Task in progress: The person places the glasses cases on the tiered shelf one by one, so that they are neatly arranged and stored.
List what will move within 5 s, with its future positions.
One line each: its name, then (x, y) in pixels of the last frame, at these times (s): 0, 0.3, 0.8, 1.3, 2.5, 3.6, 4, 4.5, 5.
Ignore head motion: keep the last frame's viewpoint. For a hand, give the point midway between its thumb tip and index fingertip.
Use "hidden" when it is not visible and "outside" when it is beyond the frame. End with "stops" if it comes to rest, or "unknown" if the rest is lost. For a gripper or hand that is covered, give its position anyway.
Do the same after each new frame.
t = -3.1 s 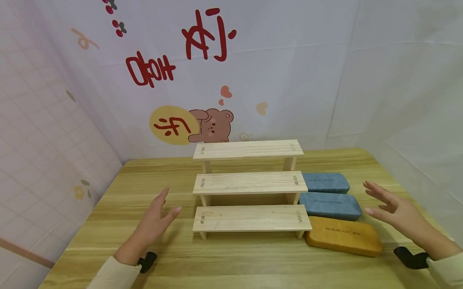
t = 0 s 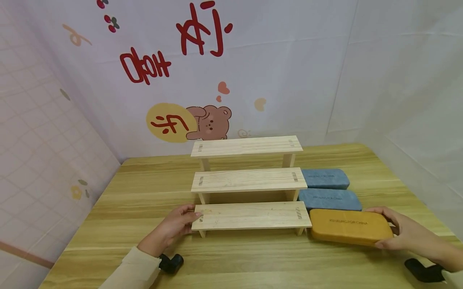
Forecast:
yellow glasses case: (351, 227) (358, 219) (360, 198) (348, 173) (286, 135) (256, 135) (255, 139) stops
right hand: (373, 227) (382, 222) (386, 201) (373, 176) (306, 135) (275, 132) (272, 135) stops

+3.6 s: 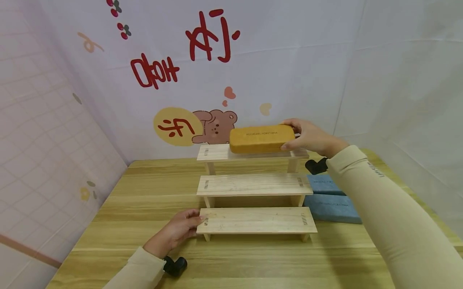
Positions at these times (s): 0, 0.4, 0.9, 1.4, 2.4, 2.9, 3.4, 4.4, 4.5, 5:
right hand: (281, 136) (278, 139) (276, 140) (276, 141) (295, 135) (324, 147) (345, 162) (362, 194) (362, 196) (358, 202)

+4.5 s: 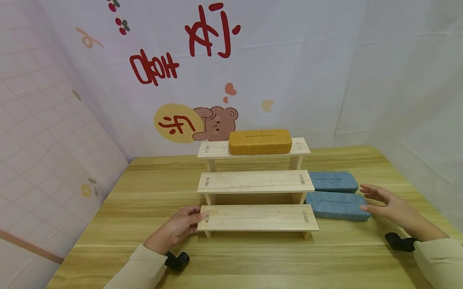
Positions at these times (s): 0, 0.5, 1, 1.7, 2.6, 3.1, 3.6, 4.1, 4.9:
blue glasses case: (337, 206) (337, 206) (338, 205) (338, 205) (348, 198) (357, 190) (352, 184) (332, 180) (297, 175)
right hand: (365, 196) (360, 202) (358, 204) (357, 204) (368, 194) (382, 188) (378, 183) (357, 181) (319, 174)

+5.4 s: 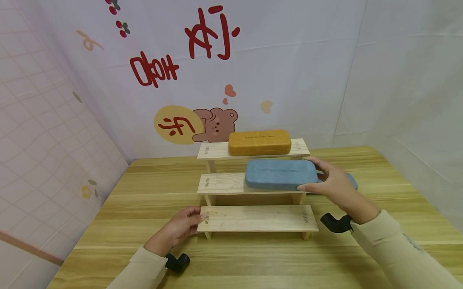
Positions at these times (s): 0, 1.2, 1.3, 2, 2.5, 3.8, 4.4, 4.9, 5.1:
blue glasses case: (281, 174) (263, 177) stops
right hand: (303, 172) (283, 172) (283, 172) (281, 175) (283, 173) (328, 164) (343, 164) (345, 170) (345, 172)

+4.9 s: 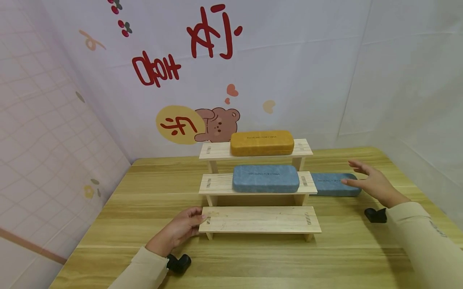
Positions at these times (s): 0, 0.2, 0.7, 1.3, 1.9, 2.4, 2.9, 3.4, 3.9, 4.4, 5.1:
blue glasses case: (334, 184) (334, 184) (334, 184) (335, 184) (337, 185) (336, 183) (338, 182) (345, 182) (360, 179) (368, 183) (358, 198)
right hand: (349, 171) (348, 173) (347, 178) (349, 182) (348, 183) (348, 182) (351, 181) (363, 180) (381, 176) (390, 180) (380, 195)

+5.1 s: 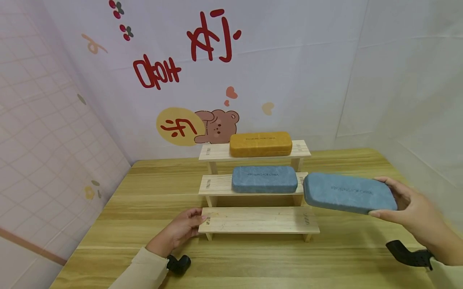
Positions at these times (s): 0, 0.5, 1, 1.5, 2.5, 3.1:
blue glasses case: (350, 193) (325, 206) (297, 211) (281, 214) (267, 215) hidden
right hand: (376, 194) (349, 207) (318, 211) (300, 215) (283, 214) unknown

